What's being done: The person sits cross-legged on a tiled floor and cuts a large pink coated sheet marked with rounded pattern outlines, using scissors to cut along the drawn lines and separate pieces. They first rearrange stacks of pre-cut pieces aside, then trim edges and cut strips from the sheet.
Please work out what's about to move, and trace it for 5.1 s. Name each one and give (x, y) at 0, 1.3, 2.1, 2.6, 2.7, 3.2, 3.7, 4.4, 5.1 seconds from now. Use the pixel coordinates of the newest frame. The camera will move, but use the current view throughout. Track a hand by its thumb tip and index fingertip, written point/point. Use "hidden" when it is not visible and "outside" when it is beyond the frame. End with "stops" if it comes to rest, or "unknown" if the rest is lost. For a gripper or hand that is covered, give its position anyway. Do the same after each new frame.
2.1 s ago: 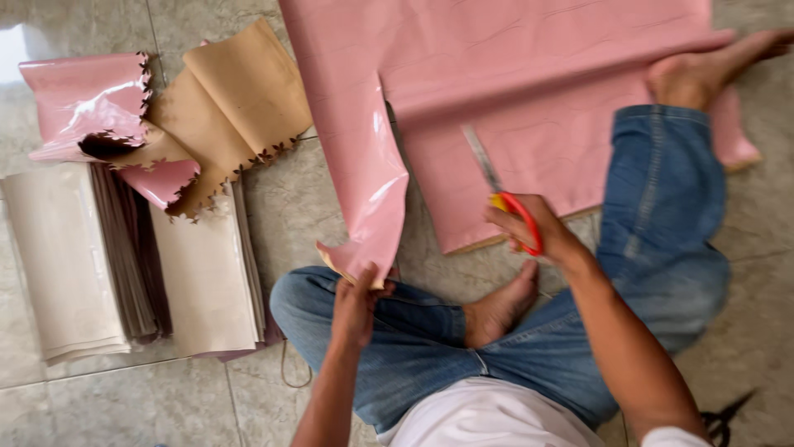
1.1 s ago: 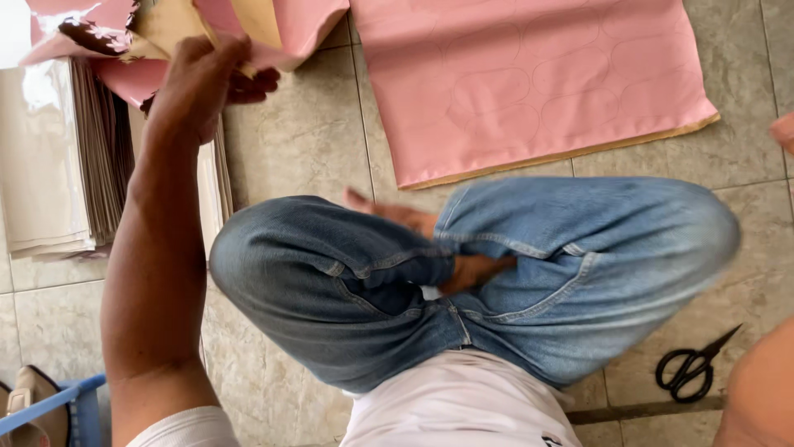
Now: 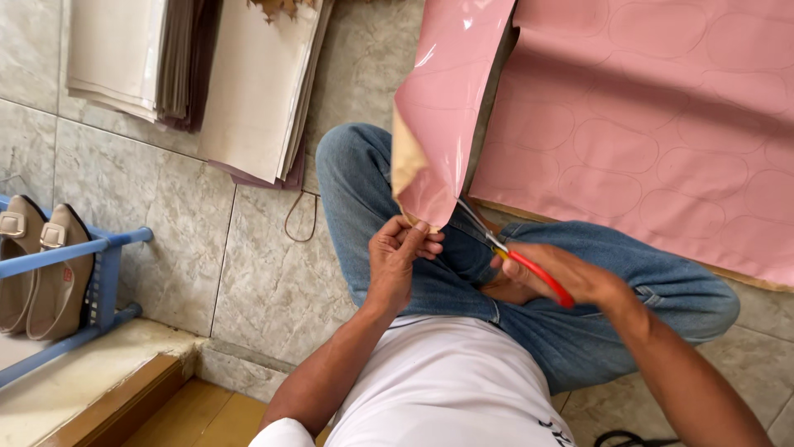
red and yellow handled scissors: (502, 250) (465, 246) (449, 255) (442, 264) (436, 264) (401, 246) (373, 222) (540, 251) (728, 249)
large pink sheet with drawn outlines: (620, 118) (624, 119) (591, 119) (572, 130) (568, 129) (557, 122) (554, 114) (660, 138) (716, 71)
short pink offcut: hidden hidden hidden hidden hidden (356, 232) (345, 228) (300, 224) (300, 224)
left hand: (421, 223)/(427, 226) (402, 174)/(394, 166) (369, 223)/(316, 172) (372, 238)/(313, 189) (373, 239)/(313, 190) (370, 246)/(318, 201) (360, 255)/(314, 206) (407, 246)/(407, 237) (487, 198)/(484, 194)
right hand: (508, 266)/(503, 270) (454, 268)/(465, 266) (448, 274)/(446, 273) (432, 287)/(454, 287) (427, 283)/(448, 285) (395, 264)/(429, 272) (367, 231)/(403, 253) (514, 257)/(521, 259) (708, 248)/(754, 241)

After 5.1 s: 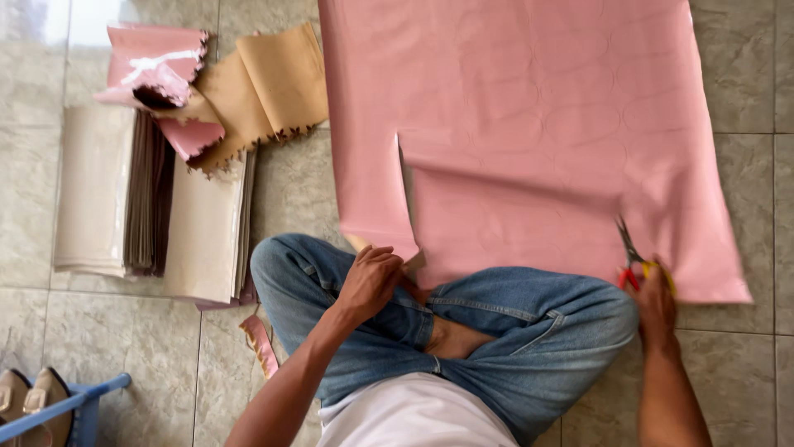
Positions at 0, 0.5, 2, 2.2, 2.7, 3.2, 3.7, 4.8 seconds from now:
red and yellow handled scissors: (635, 260) (652, 315) (471, 274) (461, 256) (461, 239) (453, 203) (444, 169) (440, 189)
large pink sheet with drawn outlines: (533, 137) (588, 159) (579, 187) (572, 187) (563, 189) (552, 176) (547, 157) (560, 141)
left hand: (402, 270)/(402, 267) (305, 232)/(319, 236) (436, 231)/(438, 219) (430, 229)/(433, 223) (428, 230)/(432, 226) (412, 216)/(413, 216) (397, 210)/(398, 205) (415, 161)/(403, 136)
right hand: (618, 263)/(653, 247) (644, 311)/(685, 315) (478, 265)/(461, 300) (459, 241)/(449, 280) (454, 228)/(451, 265) (445, 194)/(442, 231) (438, 160)/(434, 200) (452, 184)/(434, 210)

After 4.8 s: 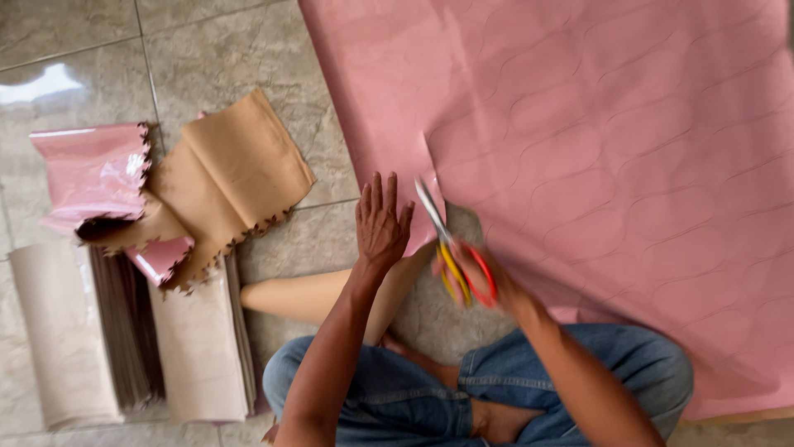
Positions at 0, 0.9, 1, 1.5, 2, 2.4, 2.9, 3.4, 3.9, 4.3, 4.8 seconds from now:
red and yellow handled scissors: (448, 245) (540, 168) (525, 142) (576, 218) (587, 279) (693, 283) (545, 275) (637, 389) (622, 381) (605, 383) (584, 379)
large pink sheet with drawn outlines: (577, 168) (551, 96) (527, 105) (493, 129) (497, 168) (440, 168) (441, 189) (434, 228) (436, 248) (435, 253) (443, 252)
left hand: (411, 208)/(392, 182) (503, 219)/(495, 183) (510, 239)/(505, 203) (422, 220)/(415, 183) (436, 300)/(430, 263) (378, 275)/(355, 244) (508, 305)/(490, 277) (538, 339)/(502, 300) (541, 360)/(479, 310) (529, 369)/(495, 344) (533, 364)/(535, 371)
right hand: (461, 241)/(445, 267) (515, 167)/(547, 159) (504, 141)/(524, 151) (560, 219)/(598, 195) (573, 286)/(589, 289) (666, 284)/(684, 302) (522, 290)/(534, 289) (636, 401)/(660, 417) (614, 407)/(675, 403) (598, 406)/(653, 411) (578, 398)/(643, 406)

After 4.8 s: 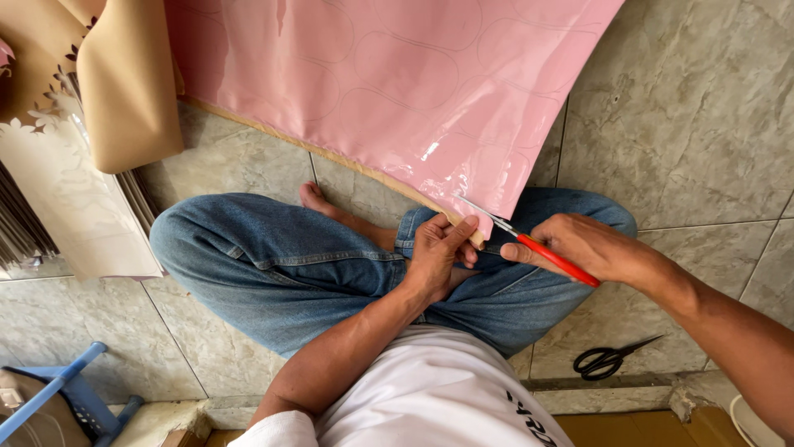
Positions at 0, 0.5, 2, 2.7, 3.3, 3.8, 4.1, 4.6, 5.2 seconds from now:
red and yellow handled scissors: (521, 237) (486, 220) (370, 179) (353, 174) (576, 46) (575, 107) (496, 135) (412, 114) (377, 76)
large pink sheet with drawn outlines: (385, 87) (404, 78) (438, 49) (442, 42) (485, 15) outside outside outside (533, 3)
long narrow pink offcut strip: (479, 227) (452, 227) (396, 241) (385, 245) (388, 222) (388, 222) (396, 214) (385, 220) (363, 214)
left hand: (472, 222)/(473, 229) (475, 234)/(479, 241) (476, 269)/(478, 278) (448, 293)/(455, 288) (330, 125)/(303, 78) outside (405, 134)/(389, 113) (391, 159)/(389, 132) (379, 174)/(374, 138)
right hand: (510, 256)/(572, 264) (474, 228)/(507, 254) (356, 188)/(410, 203) (356, 189)/(385, 178) (561, 68)/(598, 7) (560, 124)/(600, 97) (493, 146)/(496, 145) (402, 114)/(419, 155) (365, 73)/(390, 122)

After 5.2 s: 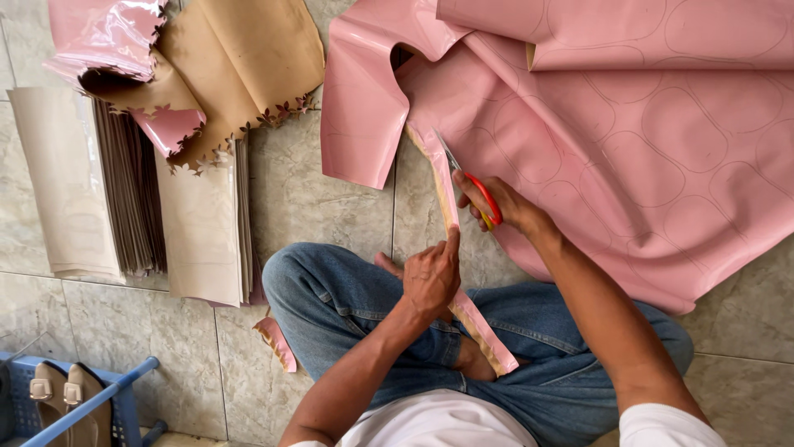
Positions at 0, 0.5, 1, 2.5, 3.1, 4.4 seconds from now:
red and yellow handled scissors: (465, 178) (458, 193) (459, 222) (385, 229) (419, 235) (727, 257)
large pink sheet with drawn outlines: (595, 137) (594, 128) (577, 128) (544, 112) (544, 112) (642, 70)
long narrow pink offcut strip: (458, 292) (464, 286) (448, 280) (276, 423) (242, 382) hidden
left hand: (450, 255)/(452, 225) (460, 249)/(437, 209) (402, 182)/(378, 149) (362, 257)/(353, 211) (235, 326)/(218, 325) (325, 210)/(312, 193)
right hand: (458, 175)/(467, 213) (444, 214)/(468, 228) (446, 235)/(466, 253) (372, 272)/(380, 267) (394, 264)/(400, 258) (682, 254)/(695, 271)

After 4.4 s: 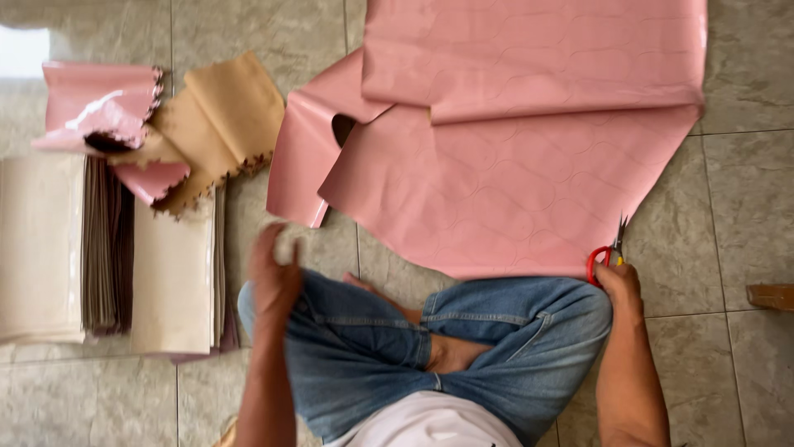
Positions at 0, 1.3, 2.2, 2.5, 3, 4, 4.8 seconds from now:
red and yellow handled scissors: (613, 251) (589, 235) (621, 313) (646, 292) (576, 185) (552, 230) (448, 212)
large pink sheet with drawn outlines: (521, 137) (593, 126) (592, 191) (589, 183) (556, 149) (537, 138) (551, 178)
left hand: (294, 250)/(282, 235) (359, 227)/(356, 222) (134, 210)/(131, 197) (168, 240)/(157, 233) (399, 112)/(394, 77) (419, 94)/(410, 49) (390, 229)/(394, 209)
right hand: (583, 255)/(598, 269) (574, 235)/(596, 225) (605, 321)/(631, 311) (630, 300)/(649, 301) (567, 198)/(591, 193) (543, 243)/(575, 211) (456, 193)/(439, 232)

